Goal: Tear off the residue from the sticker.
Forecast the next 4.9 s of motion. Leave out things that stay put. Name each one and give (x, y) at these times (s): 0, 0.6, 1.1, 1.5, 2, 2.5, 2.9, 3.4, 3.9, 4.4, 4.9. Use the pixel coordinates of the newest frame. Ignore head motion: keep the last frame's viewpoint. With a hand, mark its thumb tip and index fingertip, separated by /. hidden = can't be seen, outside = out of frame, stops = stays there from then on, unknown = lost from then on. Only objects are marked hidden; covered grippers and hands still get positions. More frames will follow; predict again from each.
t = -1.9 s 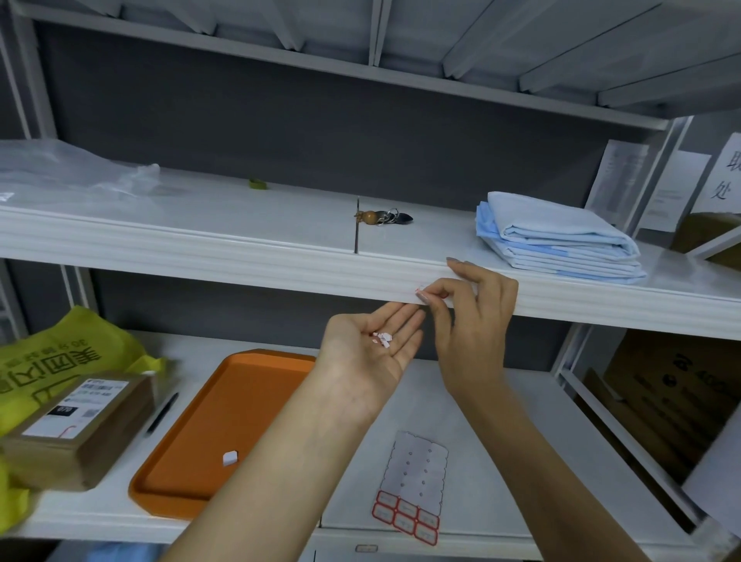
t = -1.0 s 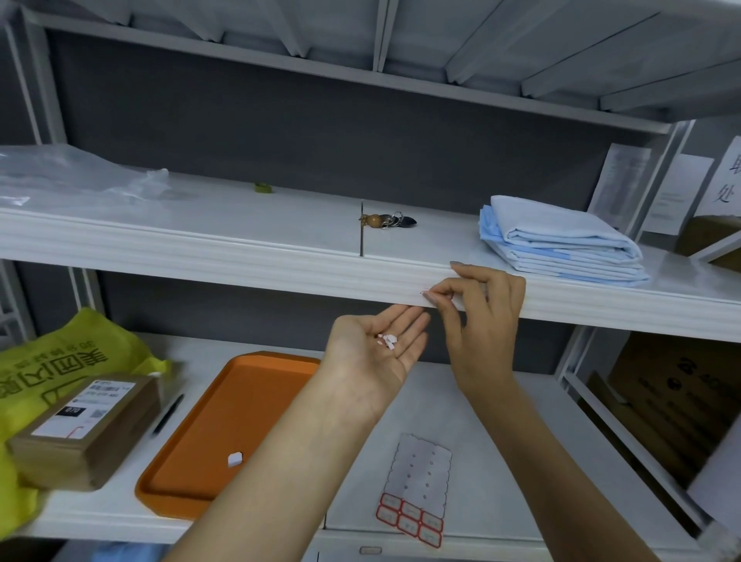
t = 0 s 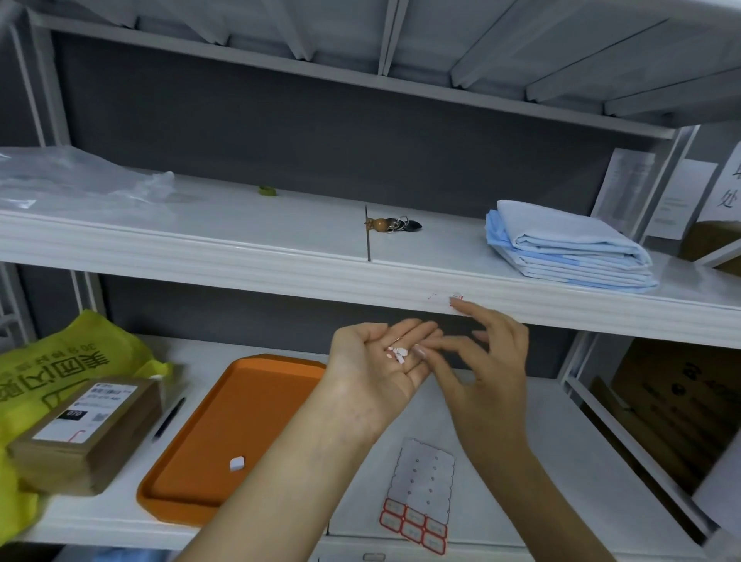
bunch of torn sticker scraps: (398, 353) (384, 362) (396, 359) (401, 359) (407, 358) (413, 358) (417, 356) (422, 354) (429, 354) stops
left hand: (396, 329)/(430, 324) (404, 343)/(419, 323) (397, 343)/(413, 321) (387, 347)/(405, 324) (397, 338)/(415, 325) (405, 325)/(412, 342) (421, 333)/(419, 346) (425, 327)/(419, 340) (433, 327)/(425, 340) (429, 331)/(420, 342) (429, 329)/(418, 341)
right hand: (423, 347)/(428, 338) (395, 368)/(395, 352) (396, 360)/(394, 339) (445, 297)/(478, 256) (455, 298)/(468, 265) (466, 292)/(470, 261) (462, 289)/(470, 261) (462, 297)/(470, 262) stops

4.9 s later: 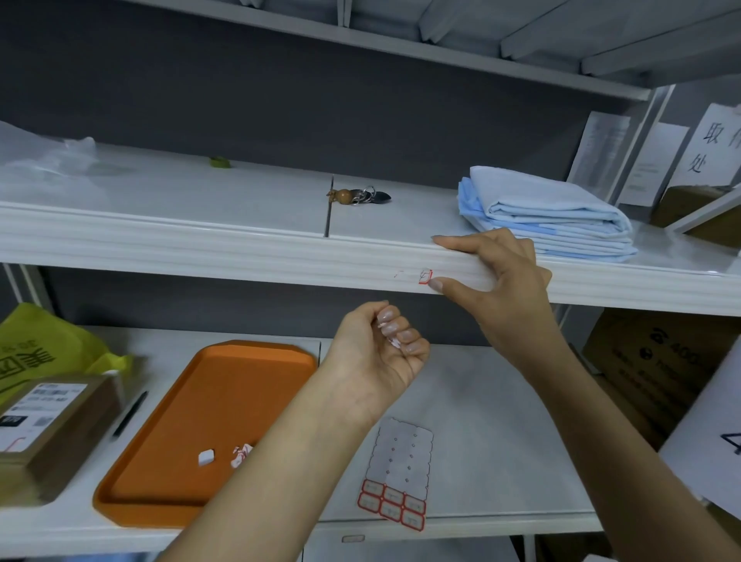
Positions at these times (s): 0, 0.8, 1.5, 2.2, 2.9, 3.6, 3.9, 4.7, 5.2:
bunch of torn sticker scraps: (395, 342) (395, 348) (379, 338) (371, 335) (377, 340) (370, 342) (367, 345) (357, 346) (371, 351)
left hand: (397, 310)/(383, 325) (398, 314)/(384, 329) (383, 311)/(366, 318) (376, 312)/(358, 317) (383, 315)/(364, 321) (377, 316)/(356, 322) (374, 317)/(354, 322) (362, 315)/(344, 325) (376, 317)/(362, 325)
right hand: (431, 275)/(440, 236) (429, 277)/(441, 236) (428, 271)/(447, 236) (441, 276)/(442, 269) (428, 272)/(439, 266) (436, 273)/(439, 266) (432, 269)/(439, 262) (444, 271)/(449, 258) (444, 266)/(451, 267)

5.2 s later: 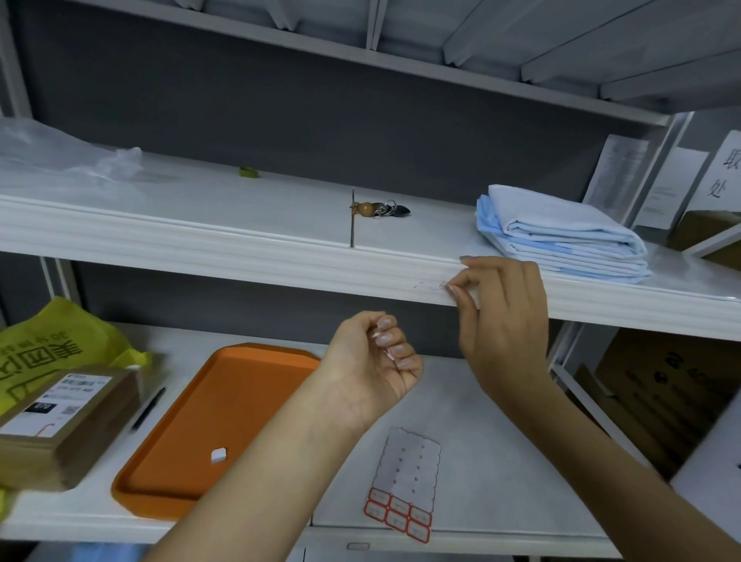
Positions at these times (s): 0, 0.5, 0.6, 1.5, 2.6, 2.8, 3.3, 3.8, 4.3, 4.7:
bunch of torn sticker scraps: (390, 356) (392, 343) (395, 345) (398, 352) (402, 355) (400, 357) (404, 362) (408, 359) (384, 380) (304, 413)
left hand: (395, 324)/(383, 331) (401, 321)/(425, 306) (401, 321)/(424, 308) (405, 328)/(439, 319) (413, 336)/(440, 318) (411, 337)/(439, 320) (413, 338)/(445, 327) (415, 330)/(452, 324) (378, 377)/(407, 369) (272, 415)/(291, 407)
right hand: (462, 279)/(469, 280) (459, 283)/(466, 277) (461, 282)/(464, 277) (458, 283)/(465, 277) (461, 280)/(468, 276) (463, 280)/(466, 278) (450, 301)/(457, 298) (419, 360)/(426, 355) (373, 410)/(370, 402) (288, 416)/(279, 414)

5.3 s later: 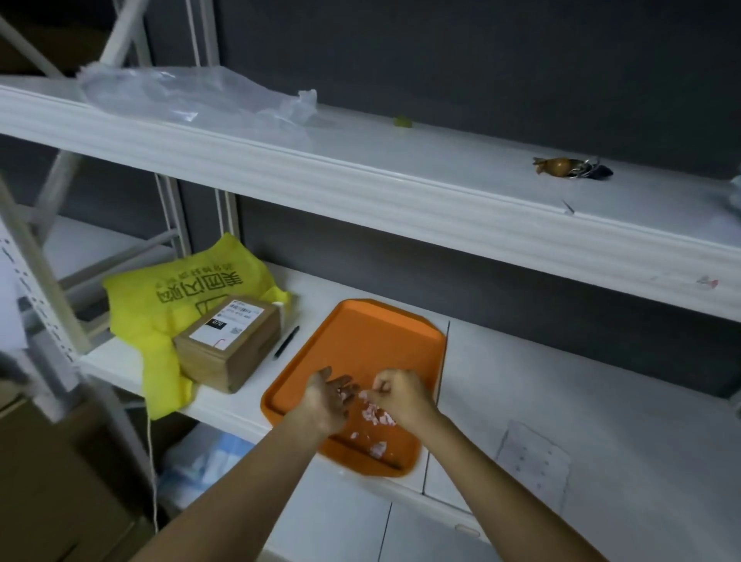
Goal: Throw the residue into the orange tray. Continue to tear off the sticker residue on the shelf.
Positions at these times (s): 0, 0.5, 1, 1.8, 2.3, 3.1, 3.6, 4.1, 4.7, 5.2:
bunch of torn sticker scraps: (346, 394) (347, 392) (358, 393) (378, 394) (386, 400) (383, 410) (383, 410) (383, 410) hidden hidden
left hand: (331, 371)/(352, 383) (342, 372)/(355, 377) (350, 385)/(357, 377) (385, 390)/(371, 387) unknown
right hand: (360, 397)/(371, 402) (359, 398)/(375, 405) (377, 391)/(387, 396) (378, 393)/(384, 396) (393, 395)/(387, 395) (385, 396)/(380, 399) (400, 388)/(389, 387) (449, 368)/(443, 366) outside (725, 283)/outside

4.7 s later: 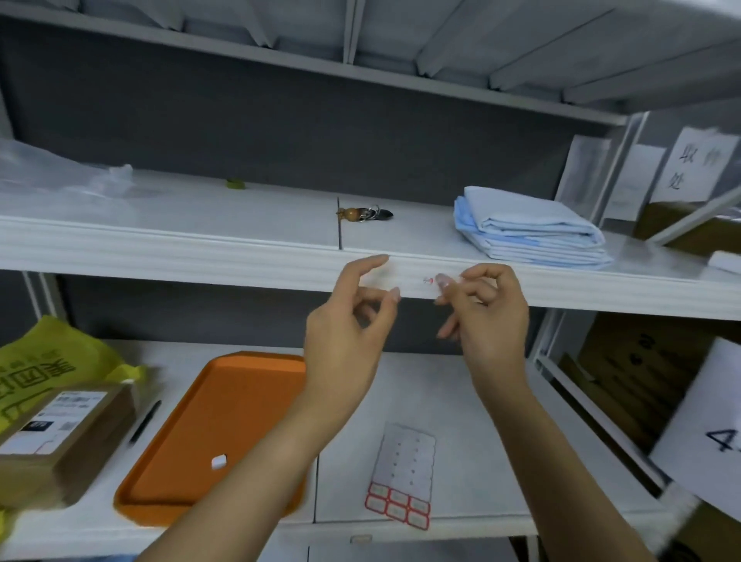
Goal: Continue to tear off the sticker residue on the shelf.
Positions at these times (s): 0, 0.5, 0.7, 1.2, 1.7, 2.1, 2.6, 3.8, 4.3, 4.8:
left hand: (396, 292)/(389, 258) (405, 273)/(400, 247) (409, 274)/(403, 249) (410, 275)/(400, 250) stops
right hand: (441, 276)/(460, 279) (436, 279)/(469, 284) (431, 273)/(465, 279) (434, 280)/(469, 280) (433, 278)/(467, 279) (434, 277)/(468, 279) (433, 281)/(455, 263) (443, 272)/(442, 270) (436, 274)/(441, 264) (441, 273)/(440, 270)

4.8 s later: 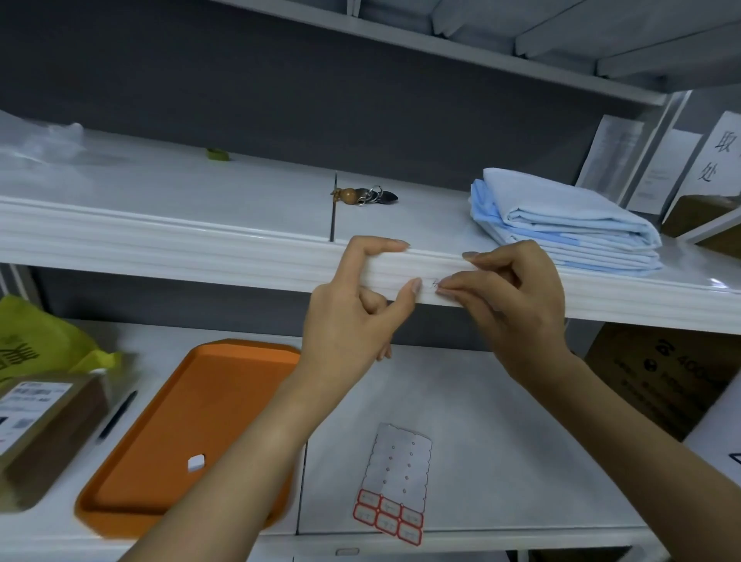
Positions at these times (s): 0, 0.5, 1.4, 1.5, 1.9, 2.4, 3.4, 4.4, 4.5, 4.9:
red and white sticker remnant: (438, 283) (436, 284) (437, 284) (437, 285) (441, 287) (447, 289) (472, 252) hidden hidden hidden
left hand: (415, 281)/(400, 246) (413, 280)/(398, 248) (412, 281)/(398, 248) (413, 281)/(398, 247) (411, 281)/(397, 246) (401, 290)/(390, 252) (438, 286)/(428, 276) (420, 284)/(385, 294) (416, 281)/(386, 296) (401, 282)/(379, 300)
right hand: (454, 276)/(452, 271) (445, 271)/(455, 267) (444, 271)/(453, 265) (443, 272)/(452, 266) (449, 288)/(452, 263) (458, 282)/(461, 270) (480, 248)/(483, 250) (463, 264)/(466, 263) (465, 265)/(469, 265) (467, 271)/(472, 273)

